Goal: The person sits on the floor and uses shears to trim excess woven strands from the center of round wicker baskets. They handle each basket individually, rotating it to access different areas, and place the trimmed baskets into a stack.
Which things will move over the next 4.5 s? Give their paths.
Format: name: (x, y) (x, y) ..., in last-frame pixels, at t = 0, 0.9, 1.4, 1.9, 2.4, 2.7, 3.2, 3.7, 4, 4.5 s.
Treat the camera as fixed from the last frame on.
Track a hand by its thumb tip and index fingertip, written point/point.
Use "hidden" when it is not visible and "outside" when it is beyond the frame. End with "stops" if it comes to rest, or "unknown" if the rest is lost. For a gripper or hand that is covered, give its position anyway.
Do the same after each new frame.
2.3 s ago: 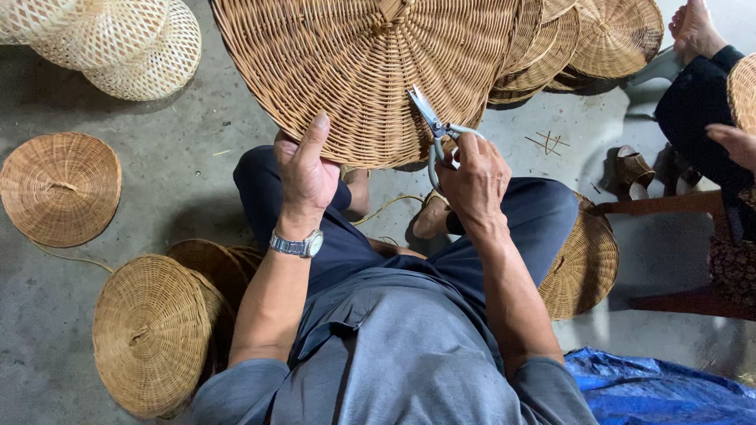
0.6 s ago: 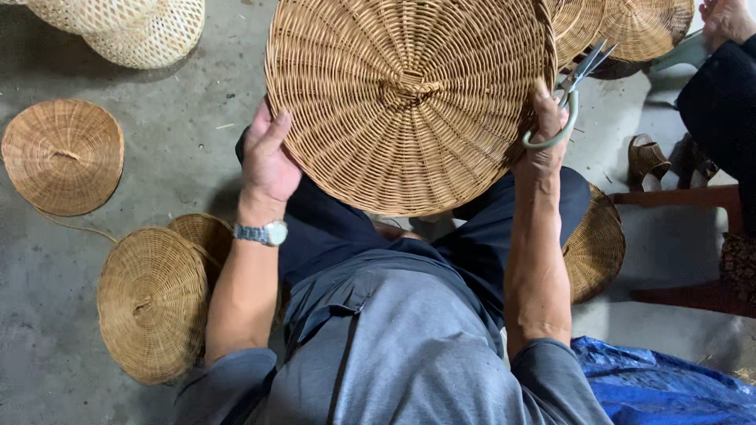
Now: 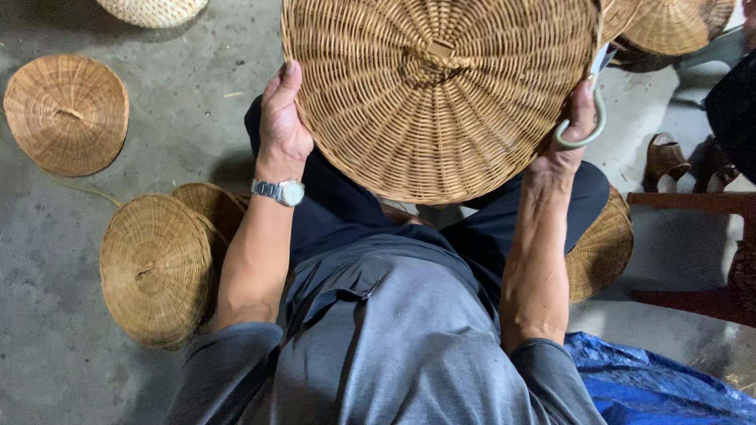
metal shears with gray-green handles: (591, 92) (550, 114) (423, 124) (450, 115) (490, 136) (483, 143) (468, 147) stops
round wicker basket lid: (437, 65) (368, 52) (326, 35) (332, 30) (223, 66) (132, 178) (156, 262) (168, 265) (166, 264) (118, 264)
left hand: (289, 61)/(308, 47) (240, 54)/(242, 28) (203, 59)/(195, 27) (205, 71)/(197, 37) (104, 120)/(104, 101) (37, 237)/(44, 212) (161, 318)/(172, 309) (182, 321)/(195, 320) (177, 319)/(187, 315) (117, 296)/(118, 293)
right hand: (585, 86)/(572, 71) (555, 98)/(537, 126) (410, 151)/(411, 149) (439, 125)/(437, 135) (483, 138)/(480, 149) (478, 127)/(478, 150) (457, 137)/(455, 155) (458, 139)/(455, 155) (455, 139)/(451, 155) (450, 140)/(452, 154)

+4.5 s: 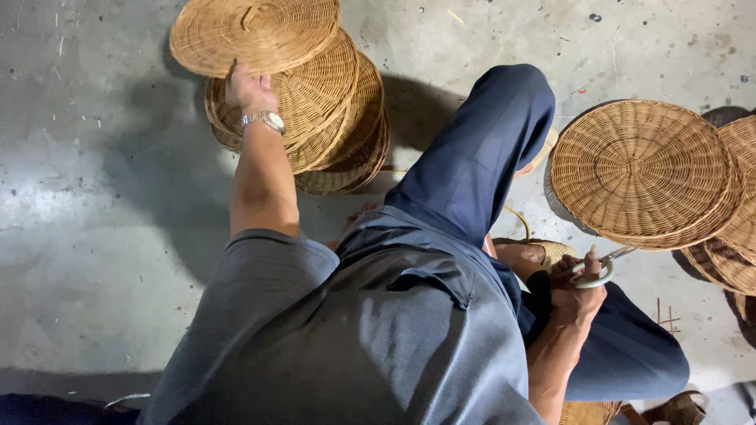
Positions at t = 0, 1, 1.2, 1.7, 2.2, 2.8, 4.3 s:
metal shears with gray-green handles: (600, 263) (581, 266) (591, 268) (752, 343) outside outside outside
round wicker basket lid: (254, 28) (347, 36) (366, 35) stops
round wicker basket lid with dark streaks: (638, 168) (638, 168) (638, 168) (638, 168) (638, 168) (611, 165) outside
left hand: (239, 56)/(238, 53) (343, 44)/(343, 62) (352, 43)/(356, 56) (615, 74)/(619, 59) (595, 196)/(571, 181) (578, 177)/(544, 187) (712, 142)/(733, 121)
right hand: (599, 246)/(579, 251) (578, 252)/(563, 257) (586, 258)/(568, 261) outside/(734, 314) outside/(738, 313) outside/(730, 275) outside

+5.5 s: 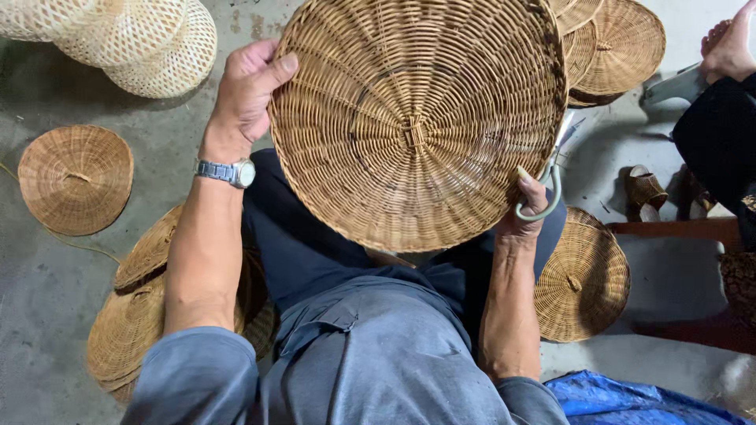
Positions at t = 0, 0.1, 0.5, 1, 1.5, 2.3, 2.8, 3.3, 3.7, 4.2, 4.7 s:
metal shears with gray-green handles: (552, 165) (553, 167) (530, 160) (564, 177) (581, 189) (553, 160) (517, 167) (507, 172) (508, 177) (502, 183) (500, 192)
round wicker basket lid with dark streaks: (416, 124) (416, 129) (396, 85) (429, 138) (440, 135) (421, 115) (401, 119) (387, 121) (387, 119) (378, 118) (325, 116)
left hand: (291, 60)/(301, 45) (294, 65)/(304, 54) (300, 77)/(301, 70) (362, 215)/(386, 199) (317, 149)/(329, 125) (386, 144)/(345, 95) (395, 142)/(361, 108) (384, 139)/(352, 120) (385, 138)/(365, 130) (391, 137)/(367, 130) (356, 144)/(333, 130)
right hand: (527, 181)/(518, 164) (527, 181)/(521, 167) (533, 158)/(499, 167) (551, 184)/(537, 161) (560, 197)/(550, 174) (519, 166)/(517, 144) (474, 174)/(481, 149) (468, 175)/(470, 156) (468, 179)/(472, 160) (469, 182)/(470, 162) (463, 190)/(484, 184)

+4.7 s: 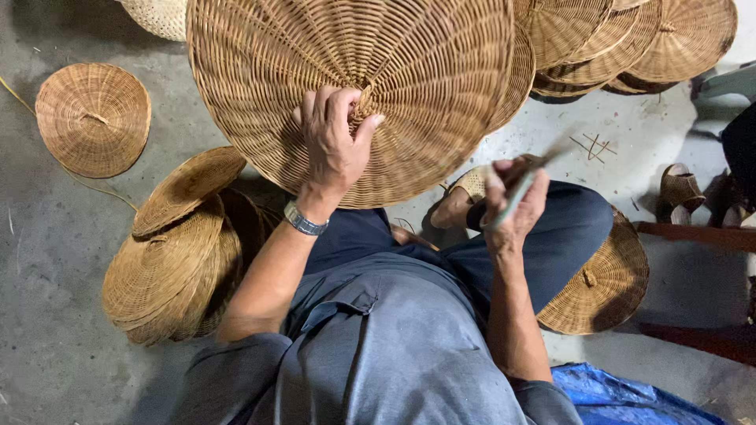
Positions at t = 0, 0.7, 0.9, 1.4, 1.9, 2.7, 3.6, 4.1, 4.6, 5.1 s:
metal shears with gray-green handles: (529, 177) (416, 157) (413, 157) (406, 160) (408, 158) (411, 158) (422, 146) (426, 144) (432, 145) (500, 123)
round wicker basket lid with dark streaks: (352, 80) (350, 119) (348, 119) (345, 120) (343, 119) (345, 120) (350, 118) (356, 122) (362, 125) (355, 129)
left hand: (381, 114)/(359, 97) (375, 150)/(368, 128) (377, 151)/(368, 128) (375, 153)/(367, 130) (373, 154)/(359, 134) (374, 156)/(361, 136) (377, 159)/(369, 139) (378, 161)/(370, 140) (381, 163)/(374, 144) (375, 155)/(360, 138)
right hand: (490, 172)/(512, 167) (408, 187)/(432, 169) (409, 185)/(433, 172) (394, 188)/(420, 173) (402, 188)/(422, 165) (409, 185)/(434, 170) (434, 167)/(451, 155) (442, 169)/(451, 140) (445, 168)/(458, 142) (470, 143)/(508, 132)

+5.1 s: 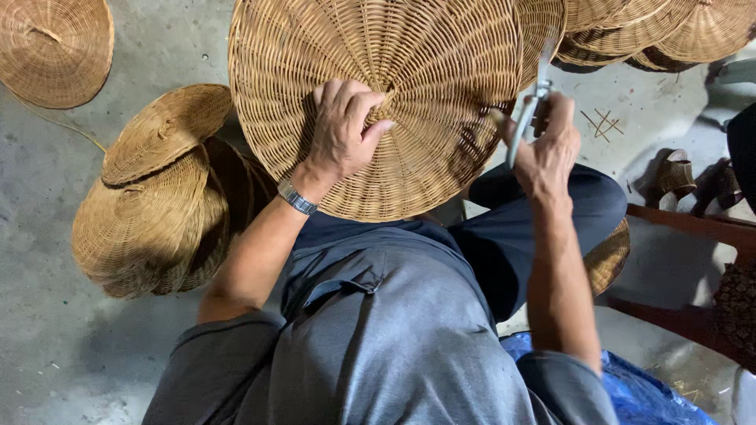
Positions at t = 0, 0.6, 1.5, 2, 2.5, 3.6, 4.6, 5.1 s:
metal shears with gray-green handles: (535, 97) (530, 116) (573, 102) (589, 132) (634, 166) (523, 186) (420, 179) (422, 187)
round wicker basket lid with dark streaks: (376, 85) (388, 85) (401, 71) (393, 78) (365, 79) (358, 87) (363, 95) (367, 97)
left hand: (394, 118)/(381, 97) (393, 106)/(393, 79) (406, 100)/(403, 74) (398, 101)/(384, 106) (380, 117)/(371, 116) (377, 139)/(371, 129) (379, 137)/(372, 133) (383, 137)/(377, 134)
right hand: (498, 115)/(542, 108) (509, 124)/(501, 108) (540, 115)/(532, 88) (541, 147)/(545, 103) (575, 150)/(606, 148) (487, 190)/(526, 156) (409, 209)/(433, 185) (404, 221)/(424, 213)

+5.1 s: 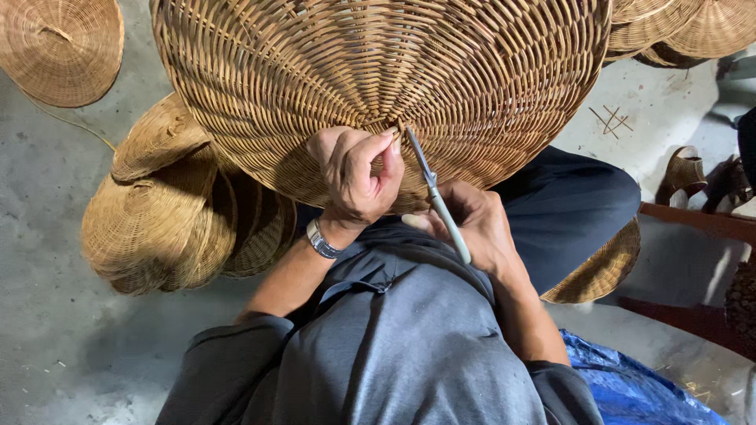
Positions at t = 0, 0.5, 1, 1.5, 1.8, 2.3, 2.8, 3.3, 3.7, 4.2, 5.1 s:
metal shears with gray-green handles: (432, 187) (458, 196) (464, 203) (542, 145) (578, 107) (613, 70) (604, 172) (495, 179) (494, 172) (493, 169) (488, 177)
round wicker basket lid with dark streaks: (380, 94) (395, 95) (387, 94) (376, 88) (392, 81) (422, 85) (425, 69) (447, 71) (458, 76) (461, 78) (464, 79)
left hand: (395, 135)/(390, 132) (409, 140)/(405, 136) (403, 133)/(398, 128) (385, 123)/(379, 107) (339, 117)/(326, 85) (272, 94)/(272, 56) (285, 64)/(295, 57) (313, 28)/(324, 14) (324, 28)/(334, 9) (320, 31)/(330, 16) (315, 26)/(327, 15)
right hand: (413, 220)/(433, 213) (447, 218)/(461, 230) (451, 246)/(462, 211) (514, 147)/(510, 145) (547, 108)/(538, 118) (587, 80)/(574, 77) (590, 197)/(562, 169) (522, 212)/(489, 211) (522, 202)/(497, 205) (528, 194)/(490, 196) (507, 204)/(487, 208)

